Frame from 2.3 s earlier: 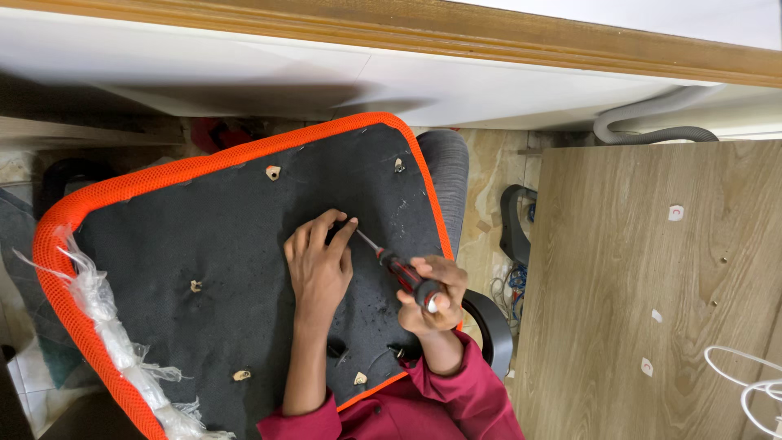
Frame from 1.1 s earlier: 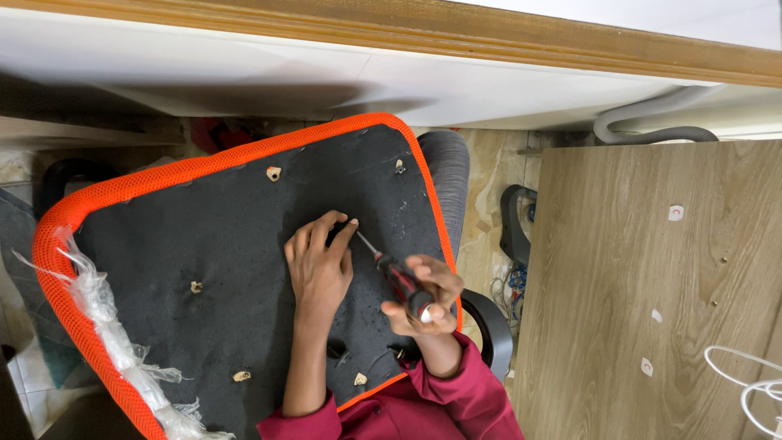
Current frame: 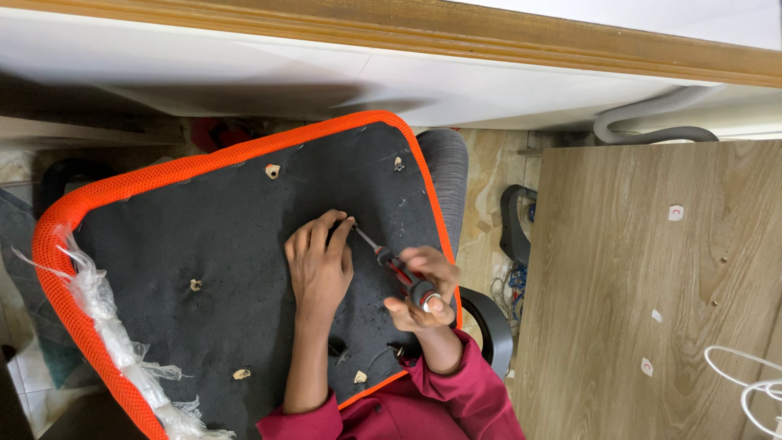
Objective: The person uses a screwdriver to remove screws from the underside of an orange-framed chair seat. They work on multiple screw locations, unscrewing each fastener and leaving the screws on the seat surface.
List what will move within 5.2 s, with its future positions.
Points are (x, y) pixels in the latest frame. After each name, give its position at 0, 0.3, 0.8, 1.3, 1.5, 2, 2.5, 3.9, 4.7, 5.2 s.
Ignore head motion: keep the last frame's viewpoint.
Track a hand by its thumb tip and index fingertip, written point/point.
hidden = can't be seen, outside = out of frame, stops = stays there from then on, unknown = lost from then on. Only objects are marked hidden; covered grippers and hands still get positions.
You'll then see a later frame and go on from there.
red and black screwdriver: (398, 270) (395, 280) (395, 273) (401, 273) (401, 270) (398, 277) (386, 272) (376, 276) stops
orange-edged chair seat with black underside: (254, 277) (254, 281) (253, 276) (253, 280) (253, 278) (254, 282) (245, 283) (238, 290) stops
small dark screw: hidden hidden hidden (353, 228) (352, 224) (355, 229) (345, 228) (336, 231) stops
left hand: (341, 243)/(347, 220) (342, 248)/(348, 222) (350, 247)/(347, 221) (355, 257)/(346, 229) (355, 252)/(344, 225) (351, 254)/(347, 228) (343, 253)/(337, 227) (335, 253)/(326, 231) (336, 254)/(330, 231) unknown
right hand: (389, 304)/(438, 304) (380, 306)/(427, 328) (386, 284)/(430, 311) (393, 289)/(434, 306) (386, 296)/(439, 308) (391, 293)/(433, 308) (376, 308)/(416, 314) (389, 300)/(404, 263) (381, 300)/(420, 312) (371, 311)/(411, 318)

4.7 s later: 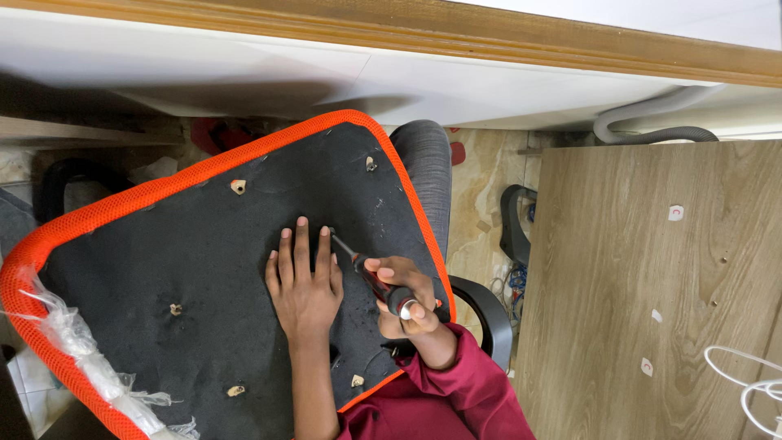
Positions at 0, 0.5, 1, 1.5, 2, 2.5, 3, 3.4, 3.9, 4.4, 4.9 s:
red and black screwdriver: (371, 274) (369, 276) (368, 282) (370, 272) (370, 276) (373, 281) (364, 279) (367, 286) (367, 276) (364, 288) (368, 280)
right hand: (375, 299)/(414, 311) (365, 310)/(405, 317) (365, 319)/(402, 330) (371, 290)/(404, 303) (368, 305)/(406, 315) (361, 311)/(409, 327) (356, 314)/(394, 331) (362, 310)/(391, 334) (353, 303)/(398, 318) (361, 315)/(397, 339) (355, 306)/(396, 321)

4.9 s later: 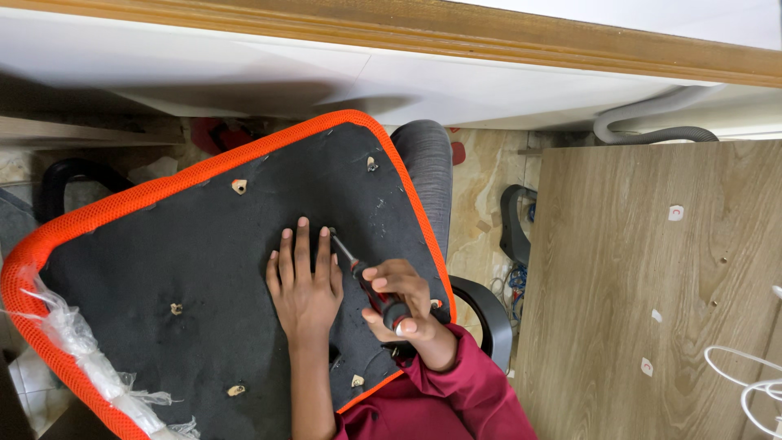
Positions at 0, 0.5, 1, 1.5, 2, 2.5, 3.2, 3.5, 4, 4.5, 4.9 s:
right hand: (355, 307)/(397, 322) (356, 312)/(394, 329) (374, 327)/(401, 339) (376, 308)/(407, 322) (359, 308)/(382, 318) (360, 316)/(398, 341) (363, 292)/(400, 316) (369, 299)/(414, 323) (366, 288)/(405, 314) (362, 299)/(402, 313) (361, 300)/(399, 320)

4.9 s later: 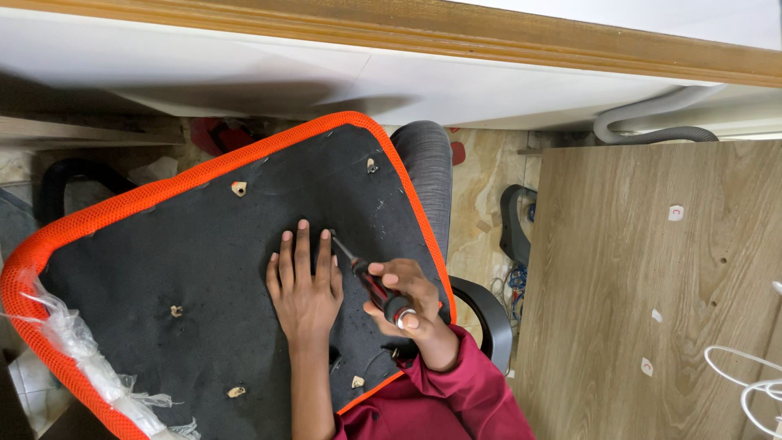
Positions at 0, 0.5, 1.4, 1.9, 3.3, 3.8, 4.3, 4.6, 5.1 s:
right hand: (362, 300)/(400, 319) (377, 289)/(411, 302) (380, 286)/(425, 307) (372, 288)/(383, 255) (371, 288)/(401, 309) (370, 285)/(398, 311) (365, 280)/(398, 301) (363, 289)/(396, 321) (361, 297)/(388, 293)

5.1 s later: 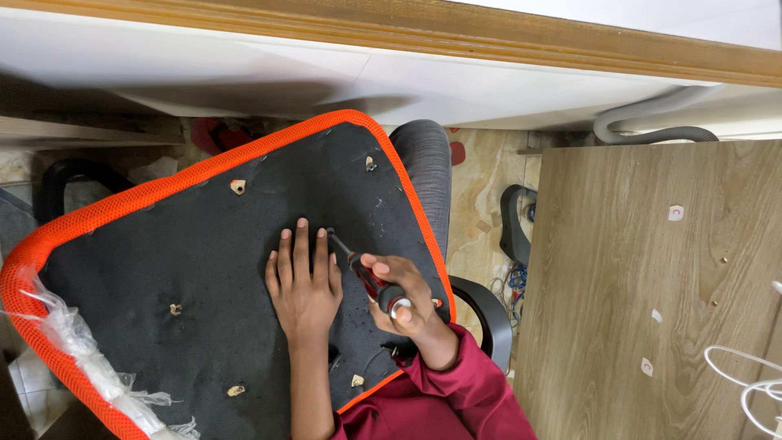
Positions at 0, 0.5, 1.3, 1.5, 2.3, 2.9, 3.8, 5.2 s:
right hand: (362, 297)/(388, 293) (360, 285)/(389, 306) (359, 295)/(389, 314) (356, 299)/(384, 308) (359, 302)/(396, 319) (374, 283)/(408, 299) (371, 288)/(406, 306) (365, 286)/(411, 298)

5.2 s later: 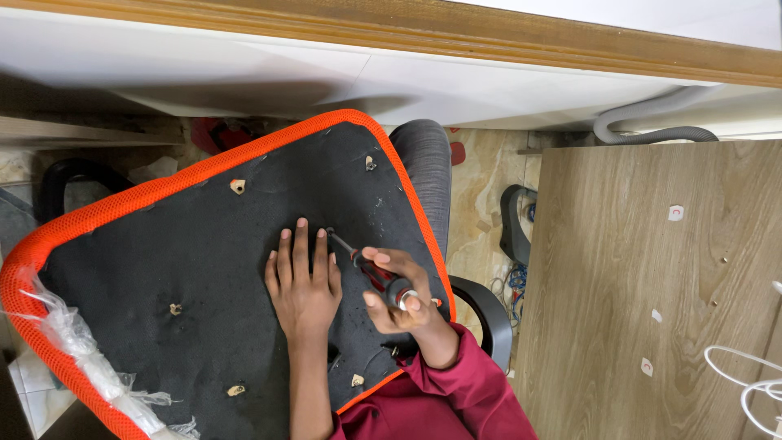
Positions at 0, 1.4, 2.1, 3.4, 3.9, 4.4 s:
right hand: (365, 288)/(411, 300) (364, 284)/(408, 294) (367, 287)/(401, 304) (377, 284)/(386, 254) (372, 278)/(411, 287) (372, 268)/(410, 280)

